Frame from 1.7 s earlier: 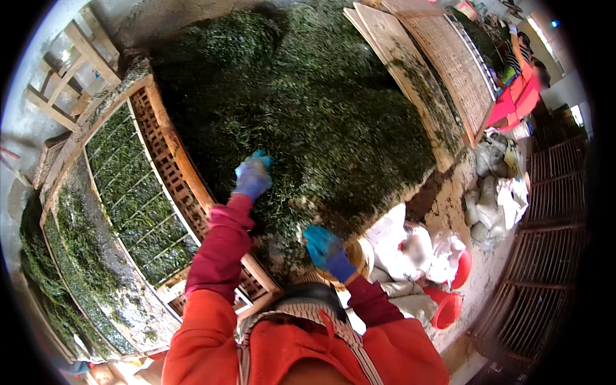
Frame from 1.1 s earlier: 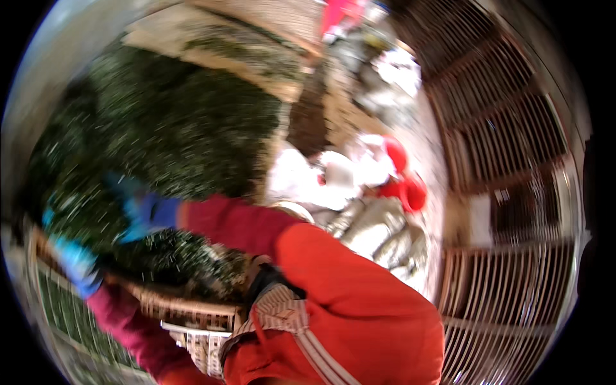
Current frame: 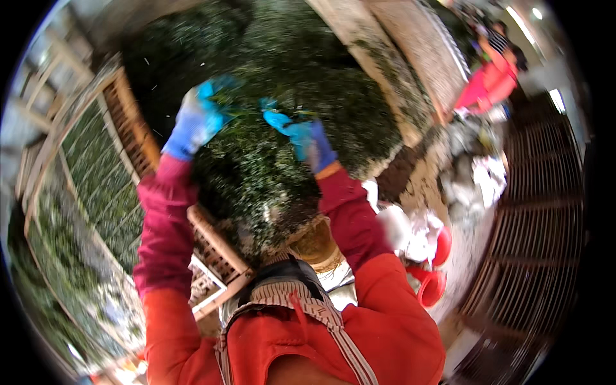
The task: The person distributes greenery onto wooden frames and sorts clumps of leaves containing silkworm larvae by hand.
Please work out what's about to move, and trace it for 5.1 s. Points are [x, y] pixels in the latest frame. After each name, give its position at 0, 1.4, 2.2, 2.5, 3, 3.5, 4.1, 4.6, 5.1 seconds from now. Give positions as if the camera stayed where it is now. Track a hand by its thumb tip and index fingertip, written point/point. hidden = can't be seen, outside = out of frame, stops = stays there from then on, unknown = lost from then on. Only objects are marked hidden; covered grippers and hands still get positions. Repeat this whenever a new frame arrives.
clump of green strands: [246, 101] [177, 266] [181, 269] [184, 270] [184, 268] [180, 265] [193, 256] [194, 256] [181, 268]
left hand: [226, 105]/[233, 86] [133, 308]/[130, 300] [186, 293]/[176, 280] [184, 292]/[175, 281] [183, 292]/[174, 281] [185, 300]/[180, 293] [184, 297]/[172, 283] [196, 297]/[185, 283] [217, 273]/[218, 263]
right hand: [292, 120]/[284, 120] [195, 269]/[203, 267] [200, 276]/[186, 271] [247, 226]/[247, 209] [281, 208]/[279, 197] [193, 275]/[174, 281] [212, 268]/[201, 260] [221, 258]/[204, 237] [179, 279]/[175, 271]

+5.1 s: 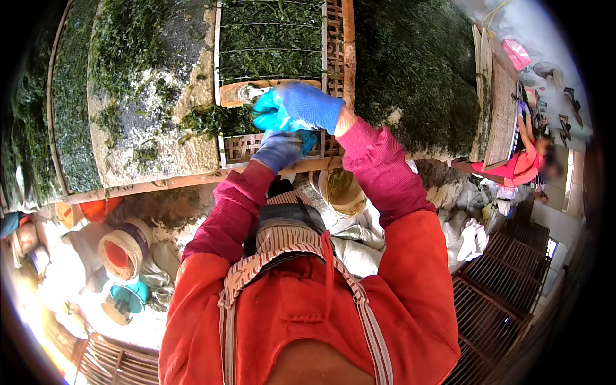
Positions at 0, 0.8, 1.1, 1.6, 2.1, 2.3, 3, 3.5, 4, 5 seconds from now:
clump of green strands: [241, 120] [267, 125] stops
left hand: [311, 141]/[313, 134] [234, 142]/[234, 123] [234, 141]/[234, 122] [215, 150]/[201, 130] [214, 99]/[205, 63] [179, 126]/[170, 108] [223, 146]/[222, 125] [251, 143]/[248, 121] [246, 143]/[242, 118] [231, 136]/[231, 112]
right hand: [276, 118]/[272, 109] [365, 127]/[374, 120] [382, 133]/[384, 124] [281, 126]/[269, 106] [262, 142]/[255, 129] [262, 139]/[259, 124] [245, 146]/[237, 131] [272, 144]/[266, 126] [276, 146]/[271, 129] [275, 146]/[270, 125]

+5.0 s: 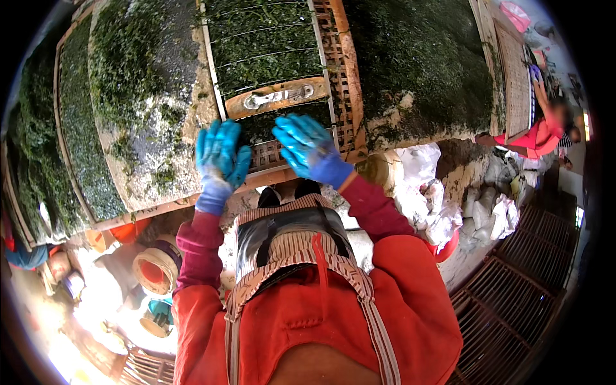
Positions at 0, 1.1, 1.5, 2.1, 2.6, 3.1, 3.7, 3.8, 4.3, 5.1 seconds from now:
clump of green strands: hidden hidden hidden [358, 13] [465, 30] [480, 5] [419, 3] [430, 14] [427, 29] [252, 148]
left hand: [242, 148]/[237, 124] [289, 104]/[284, 82] [343, 58]/[381, 39] [363, 20]/[369, 16] [470, 21]/[476, 1] [396, 72]/[370, 30] [416, 0]/outside [423, 5]/[425, 1] [407, 19]/[387, 5] [203, 153]/[208, 147]
right hand: [289, 150]/[280, 129] [274, 104]/[276, 81] [309, 118]/[312, 102] [376, 135]/[379, 122] [436, 45]/[456, 34] [502, 6]/outside [464, 81]/[452, 72] [466, 72]/[456, 60] [434, 43]/[422, 42] [290, 154]/[285, 146]

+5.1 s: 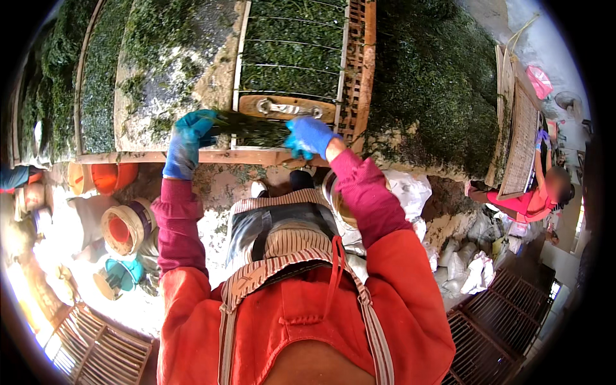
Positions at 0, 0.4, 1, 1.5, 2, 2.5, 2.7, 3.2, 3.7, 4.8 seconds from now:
clump of green strands: [252, 127] [287, 134] [262, 132] [282, 141] [286, 141] [273, 134] [273, 134] [285, 133] [285, 136] [272, 134]
small tuft of green strands: hidden hidden hidden hidden [482, 152] [303, 114] [291, 130] hidden hidden hidden
left hand: [205, 117]/[212, 113] [264, 122]/[242, 84] [288, 158]/[291, 133] [277, 163]/[280, 137] [280, 162]/[285, 135] [279, 189]/[289, 174] [255, 185]/[260, 170] [252, 156]/[257, 136] [262, 158]/[263, 139] [298, 160]/[303, 143]
right hand: [286, 144]/[284, 136] [320, 130]/[318, 126] [304, 158]/[297, 145] [431, 140]/[446, 136] [483, 152]/[492, 139] [332, 141]/[314, 124] [312, 145]/[293, 134] [316, 152]/[316, 139] [319, 157]/[319, 144] [327, 134]/[324, 121]

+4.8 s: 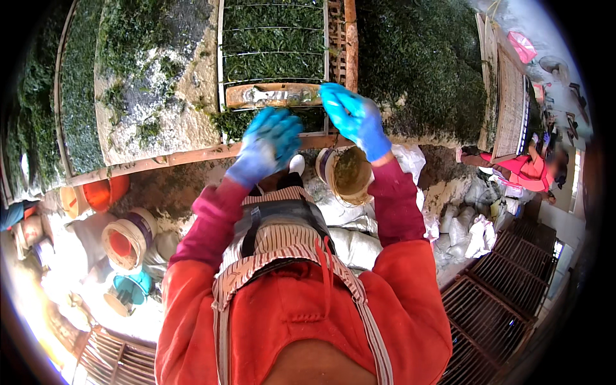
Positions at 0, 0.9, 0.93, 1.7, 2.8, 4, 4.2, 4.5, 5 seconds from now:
wooden press block with metal handle: [275, 95] [275, 95] [275, 95] [275, 95] [280, 94] [274, 120] [273, 124] [246, 98] [150, 143]
left hand: [292, 145]/[295, 127] [227, 119]/[220, 90] [228, 125]/[223, 99] [260, 156]/[251, 128] [260, 100]/[260, 87] [267, 103]/[258, 84] [275, 133]/[274, 118] [231, 117]/[227, 103] [137, 144]/[145, 124]
right hand: [319, 115]/[314, 103] [277, 146]/[271, 133] [284, 145]/[278, 132] [278, 147]/[272, 128] [307, 138]/[302, 121] [286, 104]/[288, 76] [349, 115]/[358, 89] [345, 117]/[347, 104] [376, 96]/[394, 79]

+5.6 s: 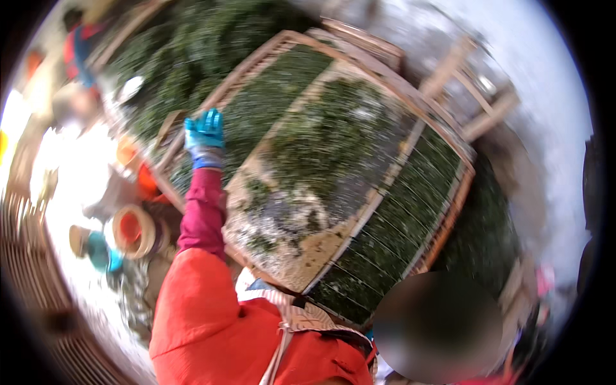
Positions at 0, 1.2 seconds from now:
metal mold frame with crossbars: [395, 226] [383, 208]
left hand: [182, 122]/[192, 113] [431, 81]/[414, 92]
right hand: [372, 326]/[386, 319] [344, 329]/[351, 331]

